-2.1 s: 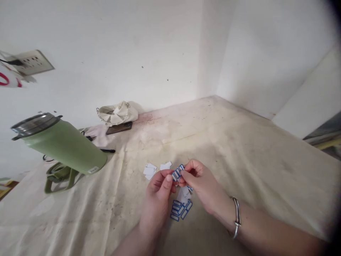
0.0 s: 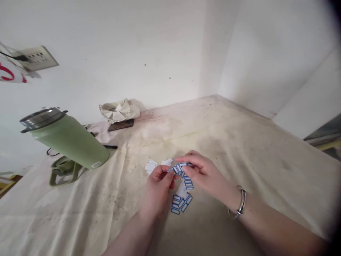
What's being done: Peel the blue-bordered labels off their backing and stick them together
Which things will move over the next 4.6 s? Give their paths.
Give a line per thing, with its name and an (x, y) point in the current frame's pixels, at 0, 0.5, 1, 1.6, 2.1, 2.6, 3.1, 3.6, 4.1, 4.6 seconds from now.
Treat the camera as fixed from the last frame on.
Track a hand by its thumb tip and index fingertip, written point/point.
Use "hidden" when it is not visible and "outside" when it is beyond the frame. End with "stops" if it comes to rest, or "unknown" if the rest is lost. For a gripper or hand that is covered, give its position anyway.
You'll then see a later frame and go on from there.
stack of blue-bordered labels: (176, 170) (175, 173) (178, 174) (181, 174) (180, 173) (182, 172) (177, 169) (169, 164) (172, 165) (172, 165)
small blue-bordered label sheet: (184, 165) (181, 173) (184, 173) (185, 172) (185, 172) hidden hidden hidden hidden hidden
left hand: (175, 170)/(174, 174) (179, 174)/(177, 175) (182, 175)/(180, 177) (178, 172)/(181, 179) (181, 174)/(180, 177) (177, 172)/(177, 176) (172, 169)/(172, 169) (166, 165)/(165, 168) (169, 166)/(168, 168) (170, 167)/(169, 168)
right hand: (185, 165)/(176, 164) (179, 176)/(182, 178) (181, 177)/(185, 177) (182, 175)/(186, 175) (182, 176)/(184, 172) (181, 179)/(174, 172) (182, 168)/(179, 163) (184, 173)/(183, 166) (184, 175)/(182, 168) (183, 175)/(186, 179)

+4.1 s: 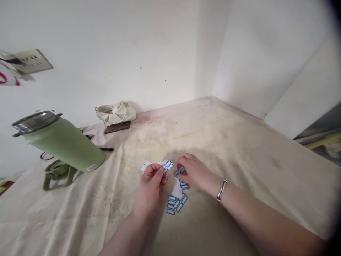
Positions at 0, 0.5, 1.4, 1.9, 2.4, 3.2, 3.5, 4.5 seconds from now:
stack of blue-bordered labels: (167, 166) (168, 166) (177, 173) (180, 172) (180, 173) (177, 173) (176, 172) (161, 162)
left hand: (164, 167)/(163, 169) (165, 168)/(164, 169) (176, 174)/(176, 176) (177, 175)/(176, 178) (176, 175)/(176, 178) (172, 172)/(172, 173) (171, 172)/(171, 172) (157, 164)/(156, 167)
right hand: (180, 175)/(178, 169) (177, 176)/(181, 179) (177, 178)/(184, 177) (179, 178)/(183, 170) (178, 179)/(183, 178) (176, 179)/(172, 170) (175, 175)/(179, 176) (183, 182)/(180, 175)

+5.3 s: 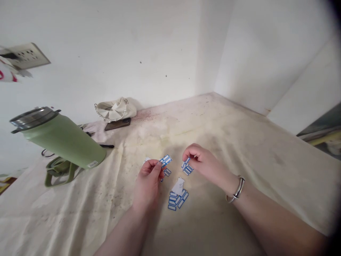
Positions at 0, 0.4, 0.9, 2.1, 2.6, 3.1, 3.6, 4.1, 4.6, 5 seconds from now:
stack of blue-bordered labels: (165, 161) (168, 162) (173, 170) (173, 167) (173, 164) (174, 167) (176, 168) (171, 169) stops
small blue-bordered label sheet: (186, 164) (183, 164) (178, 165) (178, 163) hidden hidden hidden hidden hidden hidden
left hand: (162, 163)/(162, 166) (165, 164)/(165, 167) (172, 169)/(171, 171) (170, 167)/(171, 171) (171, 167)/(169, 169) (172, 168)/(172, 166) (172, 171)/(176, 171) (165, 172)/(169, 174) (165, 170)/(169, 172) (165, 173)/(169, 173)
right hand: (192, 162)/(185, 162) (188, 163)/(183, 162) (179, 169)/(178, 167) (176, 166)/(181, 167) (179, 158)/(180, 158) (175, 167)/(179, 171) (175, 170)/(175, 173) (175, 170)/(173, 173) (176, 169)/(172, 170) (175, 169)/(171, 170)

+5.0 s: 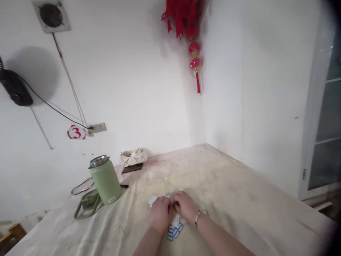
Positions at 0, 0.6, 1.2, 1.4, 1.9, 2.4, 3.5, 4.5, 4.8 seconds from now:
stack of blue-bordered labels: (174, 204) (173, 205) (173, 205) (173, 204) (173, 203) (176, 203) (165, 194) (161, 192) (169, 200)
small blue-bordered label sheet: hidden hidden hidden hidden hidden hidden (189, 205) (172, 199) (168, 204)
left hand: (169, 207)/(171, 208) (169, 208)/(170, 208) (168, 208)/(170, 208) (168, 208)/(170, 208) (168, 206)/(171, 207) (172, 203)/(174, 206) (162, 194)/(162, 196) (159, 192)/(159, 195) (169, 200)/(169, 204)
right hand: (177, 205)/(174, 206) (175, 205)/(174, 205) (172, 204)/(174, 202) (175, 204)/(174, 205) (176, 204)/(173, 205) (177, 206)/(176, 207) (187, 210)/(183, 205) (175, 203)/(176, 203) (173, 203)/(173, 206)

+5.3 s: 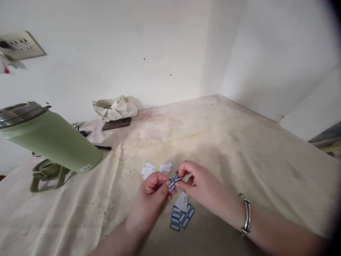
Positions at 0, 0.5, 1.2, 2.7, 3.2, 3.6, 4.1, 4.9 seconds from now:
stack of blue-bordered labels: (174, 181) (176, 182) (158, 167) (171, 178) (174, 179) (166, 172) stops
strip of four blue-bordered labels: (167, 189) (167, 189) (167, 189) (172, 178) (174, 179) hidden hidden hidden
white-backed two-by-two label sheet: (182, 202) (182, 202) (182, 202) (182, 202) (182, 202) (182, 202) (184, 202) (184, 192)
left hand: (173, 182)/(172, 186) (174, 183)/(174, 189) (156, 170)/(155, 172) (170, 180)/(170, 183) (168, 179)/(171, 183) (164, 174)/(164, 177) stops
right hand: (179, 183)/(180, 179) (179, 186)/(180, 188) (177, 182)/(175, 178) (174, 181)/(180, 182) (173, 183)/(172, 184) (180, 179)/(178, 179) (190, 200)/(188, 200) (183, 181)/(185, 183)

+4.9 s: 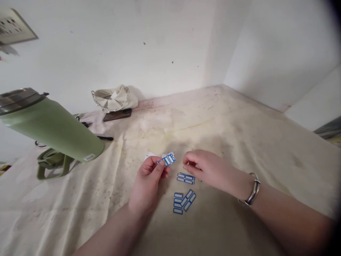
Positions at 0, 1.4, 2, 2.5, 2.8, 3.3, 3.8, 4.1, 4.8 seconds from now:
stack of blue-bordered labels: (168, 160) (174, 170) (177, 171) (177, 166) (174, 169) (175, 170) (177, 169) (180, 168) (173, 166)
white-backed two-by-two label sheet: (186, 178) (179, 174) (185, 173) stops
left hand: (166, 161)/(167, 164) (175, 170)/(174, 173) (178, 173)/(177, 176) (175, 169)/(175, 173) (175, 170)/(175, 173) (177, 171)/(176, 174) (177, 171)/(178, 175) (177, 172)/(179, 174) (170, 171)/(172, 170)
right hand: (185, 169)/(187, 171) (183, 175)/(187, 179) (187, 175)/(189, 175) (185, 165)/(186, 171) (188, 175)/(179, 178) (182, 173)/(185, 179) (182, 170)/(186, 177) (183, 170)/(189, 177) (185, 162)/(184, 165)

